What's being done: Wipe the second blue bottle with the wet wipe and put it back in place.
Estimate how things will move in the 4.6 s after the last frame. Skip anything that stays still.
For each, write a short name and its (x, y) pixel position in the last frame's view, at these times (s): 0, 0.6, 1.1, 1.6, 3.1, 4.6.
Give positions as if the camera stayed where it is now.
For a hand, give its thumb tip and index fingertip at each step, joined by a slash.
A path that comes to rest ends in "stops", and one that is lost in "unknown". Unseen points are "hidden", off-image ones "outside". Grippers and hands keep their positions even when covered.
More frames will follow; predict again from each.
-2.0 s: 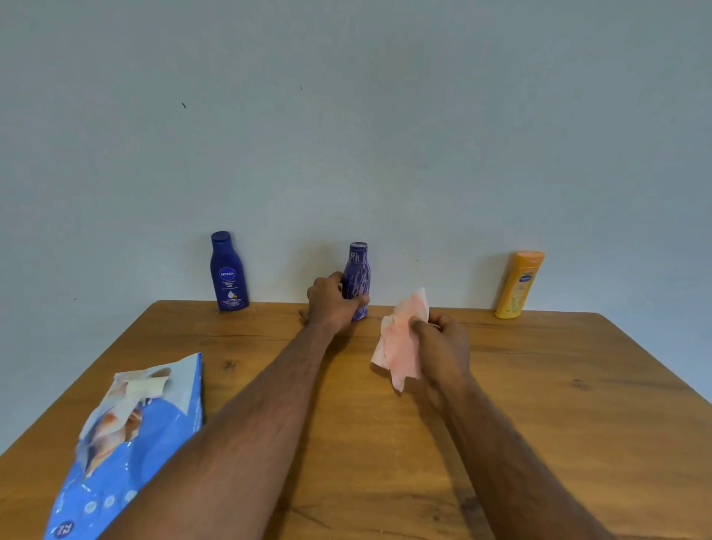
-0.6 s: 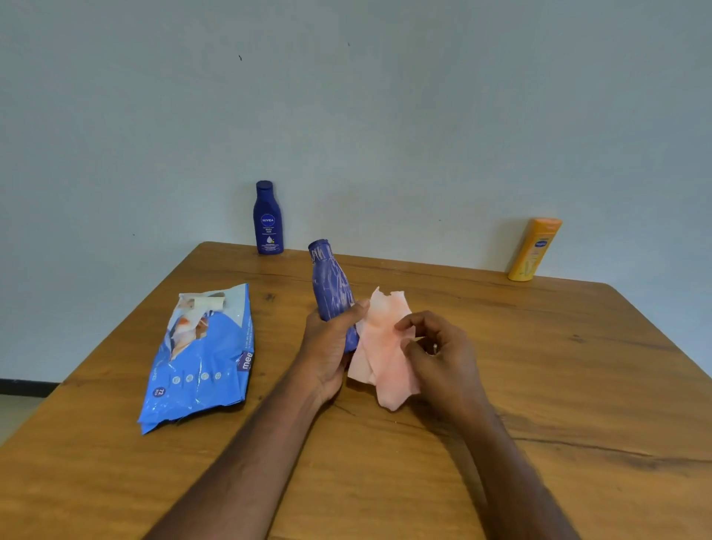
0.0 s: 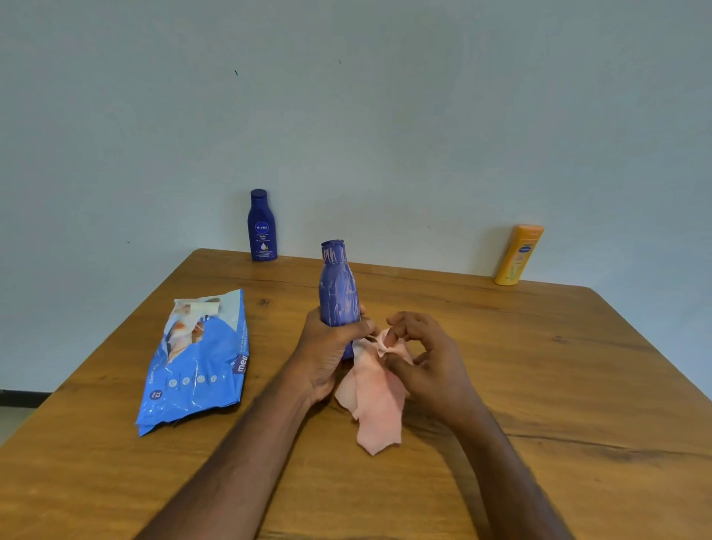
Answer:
blue lotion bottle: (339, 297) (343, 300) (330, 295) (346, 297) (322, 298) (388, 328)
pink wet wipe: (375, 390) (377, 389) (378, 369) (387, 377) (396, 362) (476, 294)
left hand: (377, 327)/(367, 312) (382, 332)/(372, 314) (369, 324)/(358, 305) (387, 332)/(375, 313) (334, 283)/(348, 300) (389, 344)/(390, 320)
right hand: (381, 354)/(384, 339) (375, 357)/(380, 329) (395, 335)/(402, 336) (411, 328)/(402, 338) (402, 348)/(396, 336) (483, 304)/(462, 321)

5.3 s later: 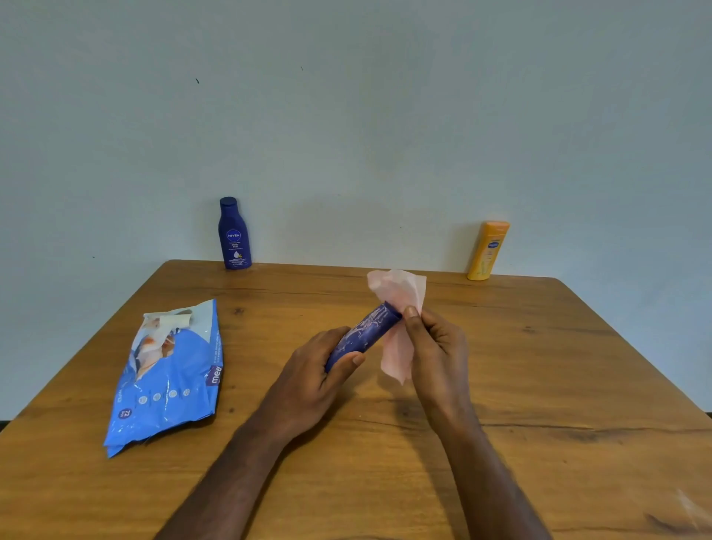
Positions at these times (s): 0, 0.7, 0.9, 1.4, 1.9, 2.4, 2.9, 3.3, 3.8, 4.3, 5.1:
blue lotion bottle: (362, 336) (368, 343) (365, 340) (366, 353) (370, 326) (361, 324) (359, 356) (378, 370) (383, 378) (359, 348) (367, 335)
pink wet wipe: (400, 312) (393, 303) (402, 309) (409, 312) (400, 318) (392, 311) (403, 314) (393, 300) (400, 304) (407, 320) (424, 305)
left hand: (363, 349)/(361, 326) (368, 353)/(374, 338) (357, 344)/(369, 358) (348, 323)/(386, 355) (374, 339)/(373, 327) (368, 332)/(357, 325) (347, 327)/(393, 366) (366, 339)/(404, 382) (374, 347)/(409, 396) (346, 324)/(372, 350) (377, 345)/(359, 331)
right hand: (409, 308)/(387, 314) (409, 314)/(385, 316) (415, 306)/(396, 308) (423, 307)/(397, 305) (411, 314)/(390, 303) (405, 307)/(380, 306) (417, 312)/(392, 311) (416, 314)/(384, 306) (420, 314)/(392, 309) (425, 310)/(403, 306) (447, 299)/(425, 287)

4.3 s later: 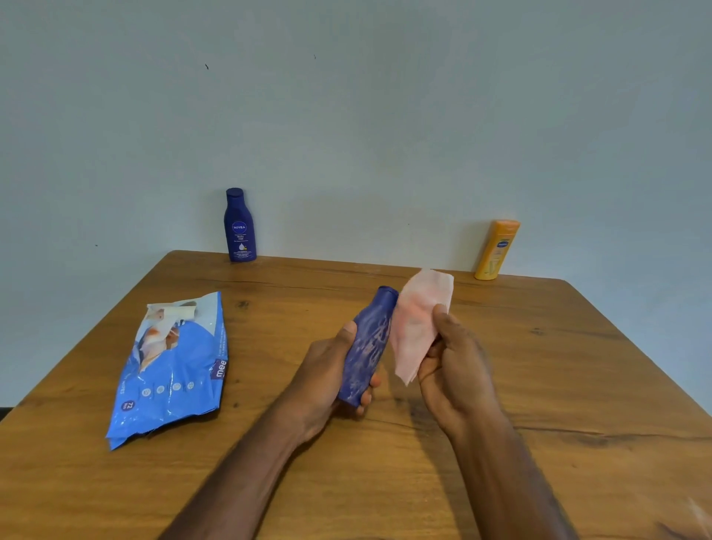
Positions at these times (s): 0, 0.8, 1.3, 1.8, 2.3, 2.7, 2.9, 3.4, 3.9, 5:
blue lotion bottle: (367, 345) (376, 332) (374, 335) (365, 316) (369, 331) (378, 343) (389, 342) (379, 352) (366, 341) (351, 339)
pink wet wipe: (417, 318) (435, 304) (388, 303) (433, 330) (398, 297) (394, 297) (456, 320) (417, 307) (407, 306) (356, 305)
left hand: (355, 320)/(380, 348) (386, 342)/(367, 328) (387, 342)/(369, 332) (355, 317)/(363, 338) (359, 321)/(376, 345) (388, 348)/(383, 361) (379, 334)/(385, 363) (364, 327)/(406, 357) (352, 318)/(390, 343) (328, 317)/(374, 322)
right hand: (436, 309)/(414, 303) (460, 298)/(437, 285) (402, 326)/(395, 297) (446, 313)/(427, 332) (390, 323)/(374, 318) (402, 318)/(389, 309) (492, 307)/(466, 320) (428, 308)/(392, 309) (406, 311)/(378, 319) (365, 335)/(364, 296)

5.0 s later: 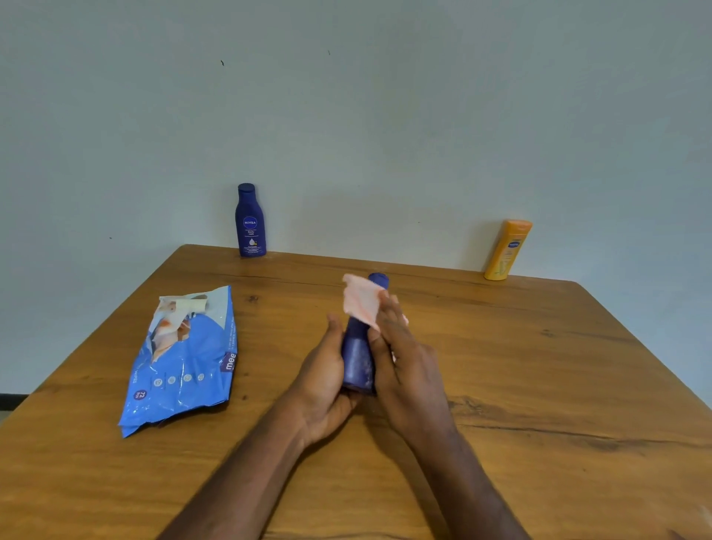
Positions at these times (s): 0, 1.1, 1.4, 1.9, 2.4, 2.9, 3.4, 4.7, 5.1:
blue lotion bottle: (360, 335) (321, 308) (322, 307) (318, 306) (367, 345) (377, 348) (350, 321) (366, 333) (332, 303)
pink wet wipe: (366, 302) (316, 352) (328, 330) (320, 341) (366, 300) (374, 300) (351, 315) (385, 297) (326, 332)
left hand: (337, 313)/(383, 320) (308, 305)/(347, 334) (295, 302)/(340, 314) (302, 294)/(347, 314) (362, 321)/(391, 326) (367, 321)/(399, 330) (344, 318)/(374, 317) (359, 323)/(388, 318) (319, 306)/(360, 319)
right hand: (375, 332)/(374, 293) (331, 379)/(305, 351) (348, 361)/(334, 327) (339, 369)/(317, 344) (377, 335)/(379, 288) (390, 327)/(392, 283) (363, 345)/(356, 306) (378, 332)/(366, 326) (345, 359)/(330, 322)

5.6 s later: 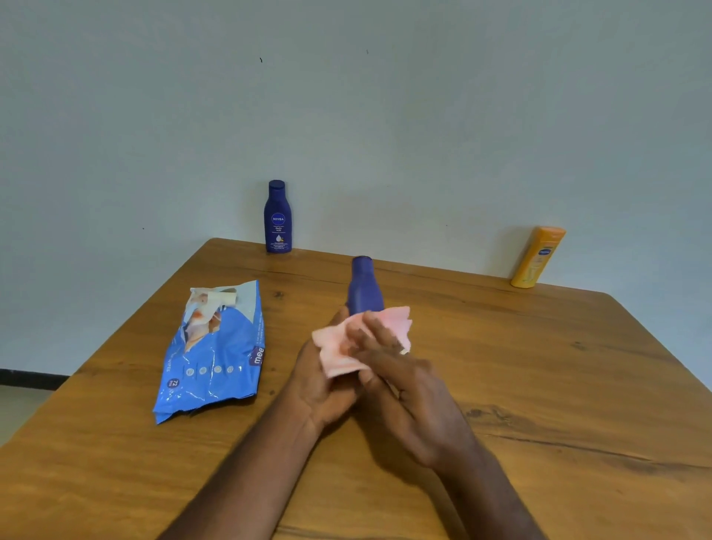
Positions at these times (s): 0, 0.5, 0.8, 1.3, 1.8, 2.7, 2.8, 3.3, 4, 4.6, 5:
blue lotion bottle: (365, 303) (399, 343) (384, 313) (384, 321) (398, 339) (383, 329) (384, 331) (366, 326) (377, 320) (392, 334) (368, 313)
pink wet wipe: (356, 340) (403, 301) (372, 321) (393, 306) (406, 298) (437, 314) (424, 331) (437, 343) (386, 319) (402, 308) (388, 317)
left hand: (358, 315)/(391, 330) (391, 333)/(415, 325) (381, 324)/(404, 317) (376, 314)/(397, 301) (409, 338)/(410, 303) (370, 317)/(388, 316) (370, 316)/(388, 318) (351, 313)/(378, 316) (367, 315)/(388, 310) (390, 334)/(402, 312) (357, 307)/(376, 304)
right hand: (367, 370)/(347, 340) (407, 339)/(404, 299) (379, 352)/(371, 308) (403, 335)/(406, 302) (413, 330)/(405, 306) (449, 334)/(436, 309) (452, 344)/(438, 309) (464, 331)/(451, 318) (370, 359)/(391, 303) (402, 344)/(398, 301) (396, 346)/(391, 309)

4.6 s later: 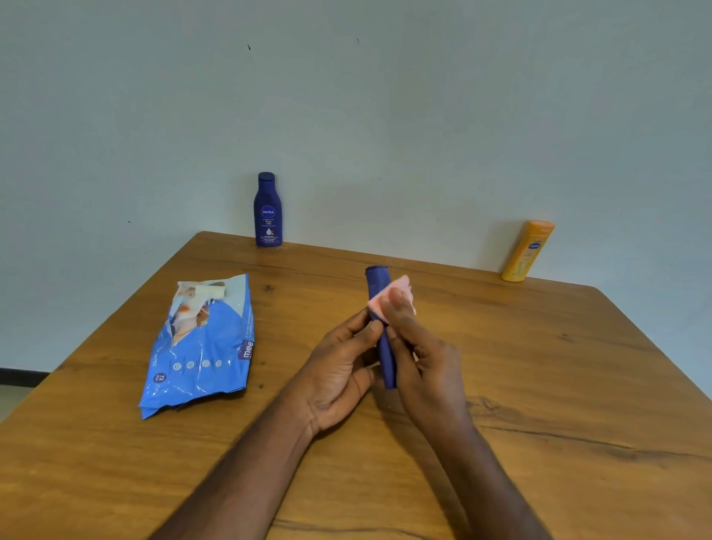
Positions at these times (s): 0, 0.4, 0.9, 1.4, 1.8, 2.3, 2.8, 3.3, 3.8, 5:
blue lotion bottle: (383, 327) (359, 306) (351, 300) (389, 335) (356, 320) (379, 341) (376, 345) (385, 343) (378, 344) (354, 331)
pink wet wipe: (393, 301) (379, 310) (351, 339) (400, 297) (366, 328) (392, 316) (377, 307) (397, 302) (397, 307) (352, 323)
left hand: (381, 327)/(393, 305) (348, 300)/(367, 297) (337, 298)/(356, 304) (377, 327)/(395, 318) (347, 309)/(362, 302) (379, 315)/(402, 308) (383, 322)/(400, 321) (383, 317)/(406, 313) (375, 313)/(402, 326) (344, 307)/(374, 312)
right hand: (392, 337)/(389, 293) (387, 339)/(381, 302) (365, 367)/(340, 347) (404, 325)/(403, 291) (384, 350)/(367, 326) (388, 333)/(391, 296) (385, 338)/(379, 297) (402, 323)/(394, 294) (399, 325)/(393, 298) (365, 350)/(351, 313)

